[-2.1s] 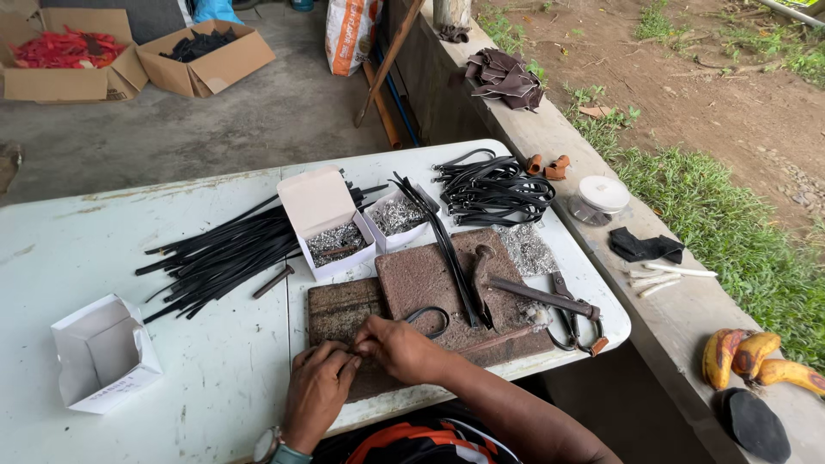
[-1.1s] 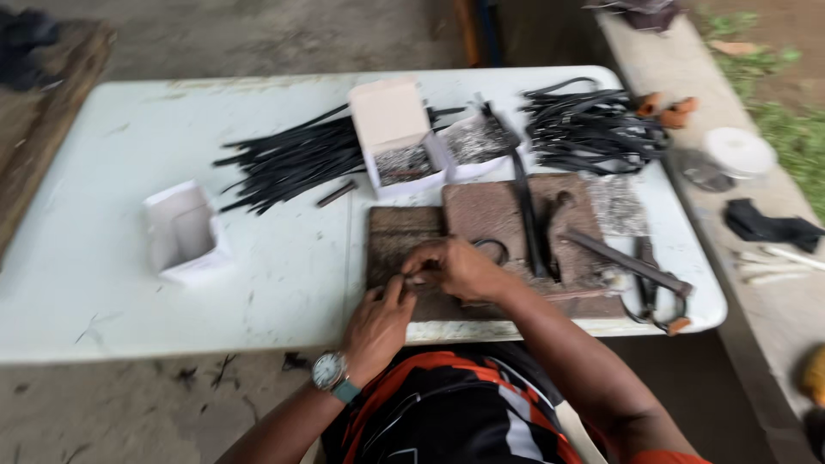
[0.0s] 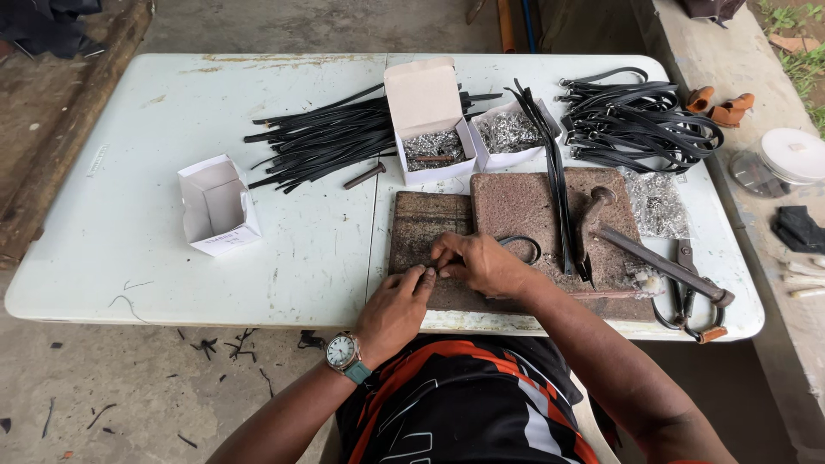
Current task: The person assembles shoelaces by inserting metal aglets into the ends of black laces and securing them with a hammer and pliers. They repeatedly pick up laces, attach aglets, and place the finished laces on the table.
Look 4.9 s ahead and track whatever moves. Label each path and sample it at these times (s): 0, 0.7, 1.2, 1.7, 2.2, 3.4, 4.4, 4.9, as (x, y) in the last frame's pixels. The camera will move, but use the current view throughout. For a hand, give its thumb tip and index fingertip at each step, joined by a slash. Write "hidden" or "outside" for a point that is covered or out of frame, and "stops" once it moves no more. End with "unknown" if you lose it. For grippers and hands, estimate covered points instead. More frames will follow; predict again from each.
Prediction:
black looped strap: (512, 250) (511, 242) (475, 259) (505, 256) (498, 265) (490, 265) (483, 267) (499, 271)
short metal punch: (365, 175) (365, 175) (365, 175) (387, 177) (352, 198) (442, 256) (437, 253) (388, 184)
rusty claw hammer: (638, 250) (638, 250) (638, 250) (638, 250) (638, 250) (628, 234) (486, 236) (643, 223)
left hand: (422, 299)/(429, 272) (418, 303)/(427, 278) (416, 305)/(425, 279) (377, 187)/(372, 176) (352, 203)/(346, 197) (438, 266)/(437, 254) (436, 273)/(434, 260) (380, 199)/(382, 184)
right hand: (443, 271)/(437, 257) (434, 266)/(432, 260) (433, 274)/(426, 251) (438, 289)/(430, 271) (446, 301)/(428, 280) (632, 238)/(642, 236) (522, 248)/(525, 233) (654, 249)/(659, 231)

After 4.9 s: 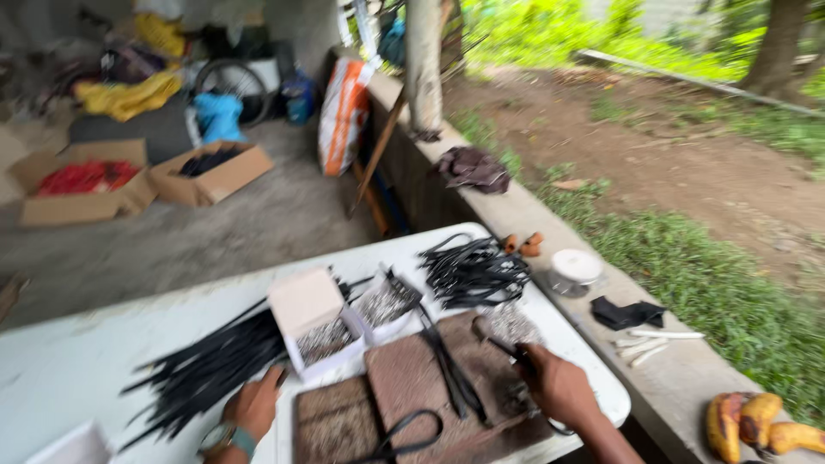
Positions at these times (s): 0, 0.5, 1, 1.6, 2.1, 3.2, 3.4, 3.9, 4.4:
black looped strap: (401, 438) (401, 438) (424, 413) (403, 405) (411, 420) (521, 249) (535, 228) hidden hidden
short metal punch: (278, 379) (262, 385) stops
rusty claw hammer: (511, 351) (499, 377) stops
left hand: (277, 394)/(279, 378) (286, 423)/(281, 410) unknown
right hand: (522, 372)/(521, 355) (462, 407)/(454, 381) (375, 455)/(365, 435) (410, 418)/(403, 386) (416, 437)/(414, 414) (530, 286)/(515, 270) (493, 242)/(479, 229) (503, 296)/(502, 291) (432, 331)/(425, 323)

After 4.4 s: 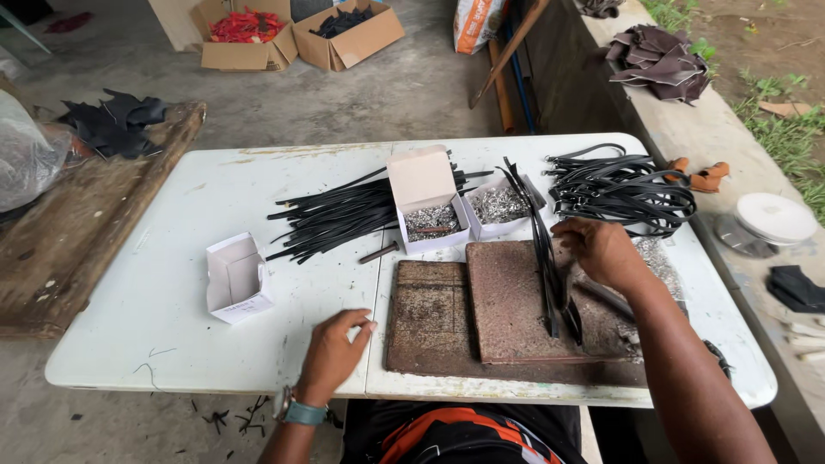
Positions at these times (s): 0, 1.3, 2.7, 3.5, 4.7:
left hand: (376, 324)/(372, 310) (416, 328)/(412, 319) (490, 201)/(490, 185) (487, 209)/(484, 184) (486, 206)/(487, 194)
right hand: (566, 240)/(558, 230) (653, 266)/(657, 263) (524, 196)/(514, 193) (503, 204)/(513, 206) (514, 192)/(514, 188)

